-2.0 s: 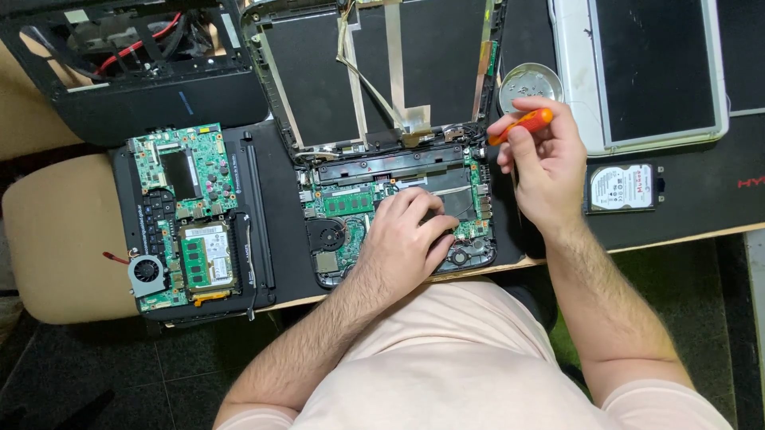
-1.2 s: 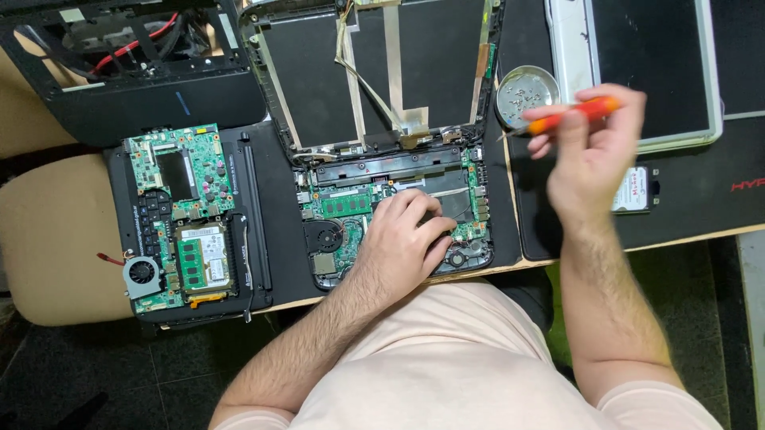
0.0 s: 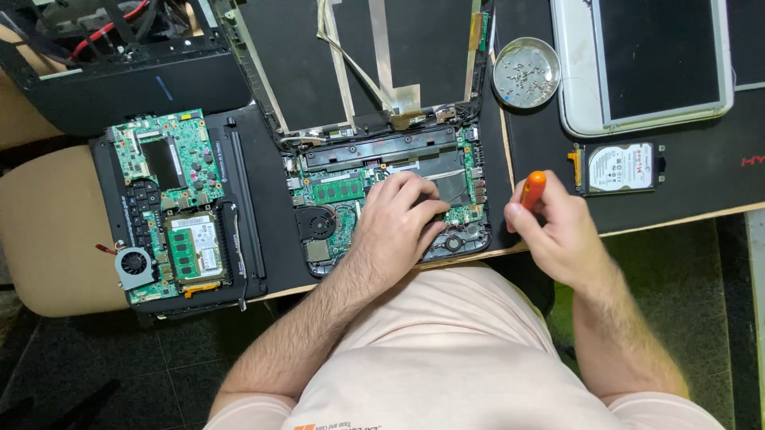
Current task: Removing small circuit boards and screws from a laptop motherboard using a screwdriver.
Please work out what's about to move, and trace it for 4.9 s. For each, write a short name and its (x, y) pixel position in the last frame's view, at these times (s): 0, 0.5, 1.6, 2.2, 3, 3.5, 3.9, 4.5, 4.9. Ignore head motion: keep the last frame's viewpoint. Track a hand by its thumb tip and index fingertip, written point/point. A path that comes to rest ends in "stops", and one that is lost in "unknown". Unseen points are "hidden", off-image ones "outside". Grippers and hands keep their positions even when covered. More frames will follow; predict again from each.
orange-handled screwdriver: (530, 195) (514, 203) (508, 225) (540, 192) (514, 280) (517, 258) (515, 261) stops
narrow L-shaped green circuit board: (473, 185) (473, 185) (473, 187) (476, 178) (459, 261) (451, 269) (457, 275) (457, 279) (457, 283)
short black cable with white connectors: hidden hidden hidden hidden (436, 227) (430, 242) (436, 251) (435, 257) (437, 261)
left hand: (441, 221)/(440, 209) (442, 228)/(445, 212) (441, 228)/(443, 213) (444, 223)/(447, 208) (433, 224)/(437, 222) (434, 242)/(434, 241) (436, 259)/(436, 254) (434, 264)/(434, 261) (440, 267)/(438, 264)
right hand: (511, 203)/(510, 207) (487, 222)/(510, 210) (475, 219)/(497, 217) (491, 193)/(523, 193) (472, 264)/(490, 273) (473, 260)/(492, 254) (473, 264)/(498, 257) (469, 272)/(494, 265) (472, 276)/(491, 268)

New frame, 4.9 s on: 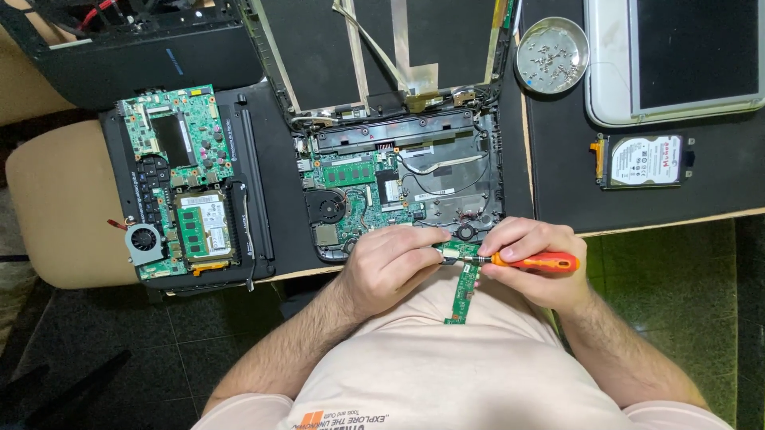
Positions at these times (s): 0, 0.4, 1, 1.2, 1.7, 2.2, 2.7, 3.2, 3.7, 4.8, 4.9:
orange-handled screwdriver: (526, 262) (526, 259) (546, 261) (529, 262) (514, 236) (502, 214) (488, 218) (500, 224) (507, 244) (420, 281) (442, 271)
narrow L-shaped green circuit board: (465, 277) (466, 278) (461, 264) (464, 259) (465, 187) (451, 176) (446, 174) (447, 176) (442, 176) stops
short black cable with white connectors: (445, 253) (447, 257) (436, 236) (436, 231) (424, 225) (407, 204) (394, 197) (402, 205) (416, 230) (357, 214) (391, 202)
left hand: (447, 260)/(446, 256) (449, 264)/(445, 262) (430, 241)/(434, 237) (432, 230)/(434, 230) (432, 223)/(428, 217) (410, 207)/(406, 203) (400, 199)/(390, 193) (408, 203)/(410, 198) (411, 234)/(416, 226) (348, 234)/(351, 224) (380, 225)/(386, 213)
right hand: (481, 270)/(501, 262) (481, 273)/(500, 264) (498, 241)/(492, 245) (481, 234)/(478, 244) (465, 214)/(490, 207) (470, 187)/(459, 183) (463, 193)/(455, 182) (464, 199)/(462, 183) (452, 221)/(450, 219) (397, 302)/(378, 241) (409, 276)/(394, 223)

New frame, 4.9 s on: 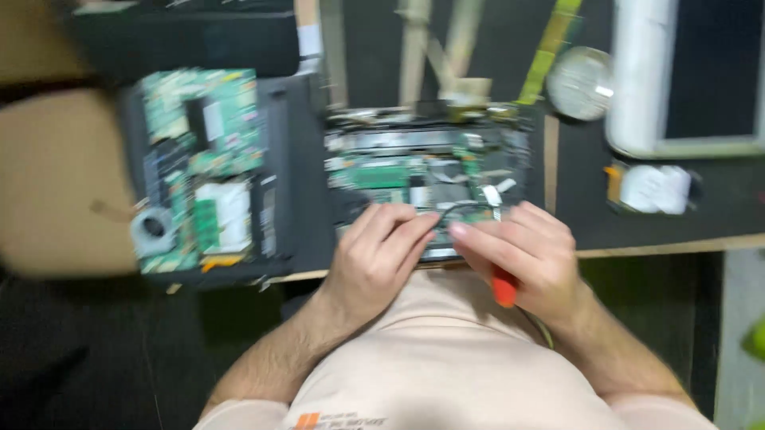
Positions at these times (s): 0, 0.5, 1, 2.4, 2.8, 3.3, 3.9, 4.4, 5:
orange-handled screwdriver: (503, 278) (626, 274) (676, 262) (556, 222) (562, 218) (502, 203) (685, 250) (746, 229) (730, 267)
narrow L-shaped green circuit board: (476, 179) (476, 179) (476, 179) (476, 179) (476, 179) (477, 179) (638, 186) (692, 190) (708, 180)
short black cable with white connectors: (457, 208) (596, 227) (643, 233) (653, 227) stops
left hand: (432, 229)/(439, 218) (573, 241)/(579, 235) (589, 263)/(585, 246) (337, 242)/(346, 189) (348, 240)/(354, 182) (381, 213)/(360, 187) (395, 215)/(372, 193) (471, 218)/(451, 203) (449, 235)/(433, 243)
right hand: (474, 281)/(450, 228) (612, 221)/(603, 223) (670, 222)/(671, 231) (528, 202)/(545, 200) (539, 192)/(554, 194) (478, 193)/(495, 154) (663, 209)/(682, 199) outside/(750, 184) (708, 227)/(709, 234)

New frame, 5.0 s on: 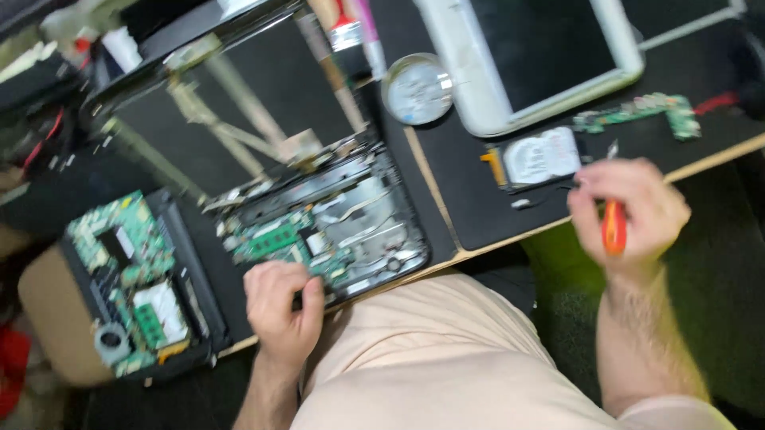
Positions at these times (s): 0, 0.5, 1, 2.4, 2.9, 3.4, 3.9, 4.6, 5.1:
orange-handled screwdriver: (613, 217) (405, 221) (400, 208) (419, 194) (397, 198) (321, 196) (374, 169) (374, 219) (340, 237)
left hand: (315, 279)/(313, 288) (255, 298)/(262, 298) (258, 283)/(255, 277) (257, 270)/(254, 259) (252, 267)/(248, 257) (267, 267)/(254, 258) (270, 266)/(255, 259) (316, 269)/(308, 254) (319, 264)/(312, 249)
right hand: (577, 183)/(585, 189) (377, 228)/(395, 211) (384, 212)/(400, 180) (406, 190)/(420, 162) (354, 210)/(377, 195) (320, 209)/(320, 196) (347, 177)/(362, 173) (350, 224)/(346, 228) (349, 240)/(332, 226)

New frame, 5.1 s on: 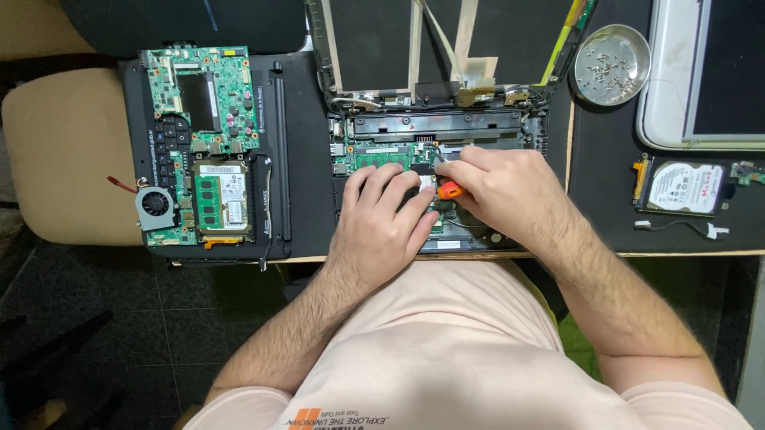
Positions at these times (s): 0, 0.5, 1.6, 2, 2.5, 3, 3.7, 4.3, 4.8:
orange-handled screwdriver: (449, 190) (447, 194) (472, 164) (465, 169) (452, 183) (455, 165) (452, 176) (461, 165) (485, 162)
right hand: (453, 197)/(450, 176) (449, 199)/(447, 178) (455, 169)/(459, 141) (449, 172)/(453, 150) (450, 184)/(442, 157) (470, 164)/(433, 151) (455, 185)/(459, 164) (442, 191)/(452, 146) (470, 166)/(469, 154)

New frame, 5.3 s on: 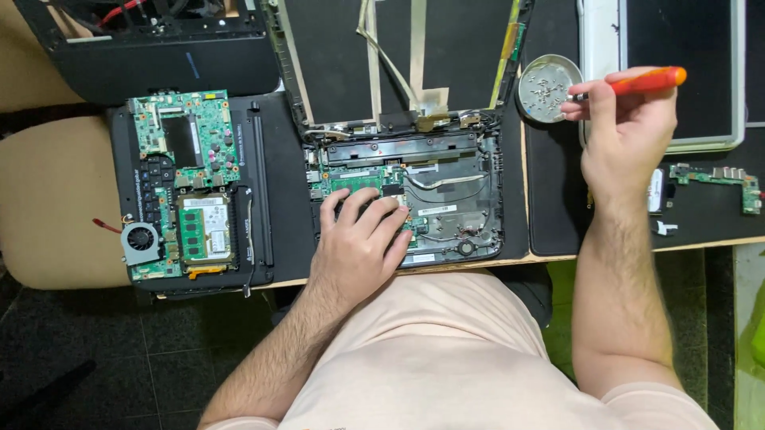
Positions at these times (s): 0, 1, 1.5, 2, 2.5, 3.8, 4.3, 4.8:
orange-handled screwdriver: (628, 85) (451, 193) (465, 185) (454, 175) (476, 193) (687, 209) (658, 201) (689, 213)
small wireless card with white label: (396, 201) (396, 201) (396, 201) (403, 206) (424, 212) (636, 196) (630, 201) (630, 203)
left hand: (407, 229)/(405, 213) (403, 226)/(397, 207) (403, 227)/(398, 206) (405, 230)/(407, 211) (413, 235)/(429, 218) (445, 239)/(443, 241) (447, 241)/(446, 244) (440, 240)/(439, 243)
right hand: (602, 78)/(615, 77) (429, 206)/(440, 198) (429, 208)/(444, 194) (416, 208)/(439, 184) (424, 219)/(459, 206) (645, 201)/(675, 197) (638, 203)/(638, 197) (663, 204)/(672, 212)

